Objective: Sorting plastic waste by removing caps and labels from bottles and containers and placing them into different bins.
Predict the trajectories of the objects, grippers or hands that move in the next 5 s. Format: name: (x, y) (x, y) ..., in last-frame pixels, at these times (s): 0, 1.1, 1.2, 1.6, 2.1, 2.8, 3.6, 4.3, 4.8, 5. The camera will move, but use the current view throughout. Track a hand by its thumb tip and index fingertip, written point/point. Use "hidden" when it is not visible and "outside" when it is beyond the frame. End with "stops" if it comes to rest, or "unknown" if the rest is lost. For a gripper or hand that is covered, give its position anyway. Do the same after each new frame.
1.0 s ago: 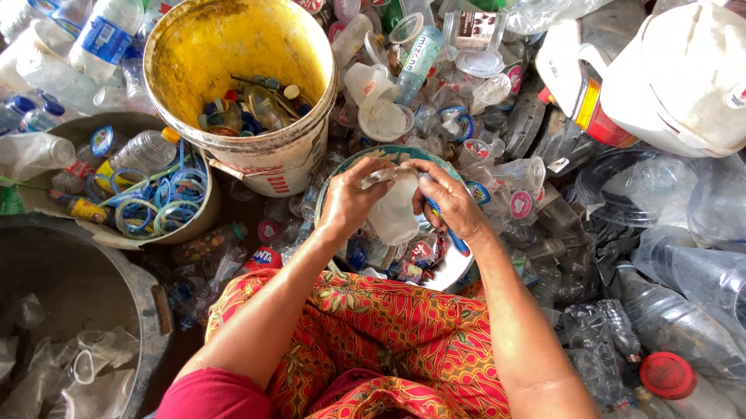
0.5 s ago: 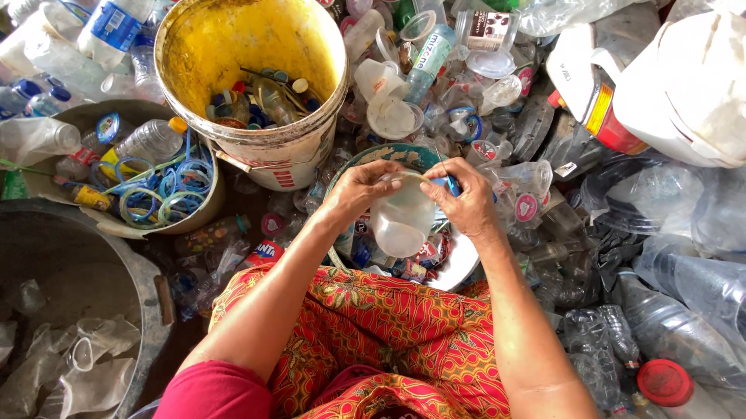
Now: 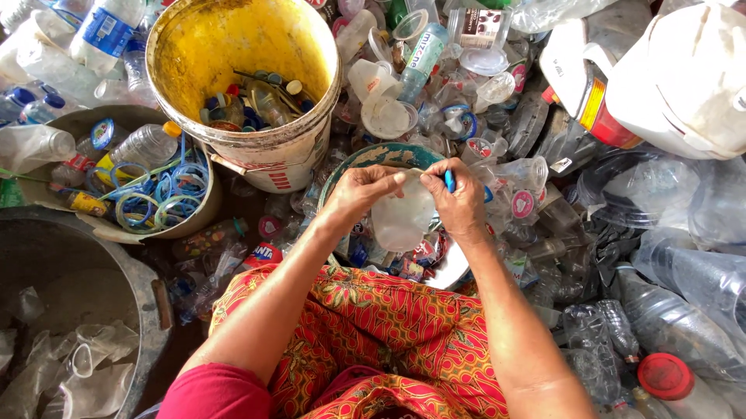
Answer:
clear plastic cup: (402, 213) (383, 167) (383, 167) (384, 168) (380, 175) (385, 192) (373, 186) (389, 124) (381, 160) (390, 148)
left hand: (404, 181)/(399, 194) (388, 178)/(385, 178) (390, 179)/(386, 178) (395, 179)/(390, 181) (391, 185)/(389, 184) (374, 194)/(378, 183) (389, 201)/(380, 206) (387, 195)/(394, 158) (388, 186)/(377, 171) (389, 180)/(386, 174)
right hand: (423, 174)/(429, 176) (411, 185)/(411, 158) (405, 183)/(408, 158) (402, 181)/(399, 167) (407, 189)/(403, 158) (406, 185)/(402, 160) (408, 196)/(395, 174) (415, 167)/(416, 146) (409, 181)/(402, 165) (403, 186)/(400, 165)

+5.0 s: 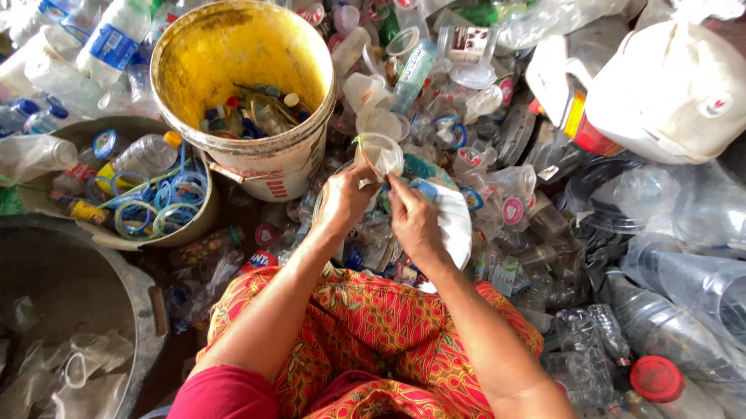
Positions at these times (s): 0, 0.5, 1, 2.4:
clear plastic cup: (379, 157) (384, 165) (385, 184) (351, 183)
left hand: (379, 188)/(376, 182) (389, 189)/(387, 191) (373, 195)/(372, 194) (343, 188)/(339, 185)
right hand: (392, 194)/(389, 173) (407, 194)/(404, 168) (415, 184)/(412, 152) (403, 175)/(392, 180)

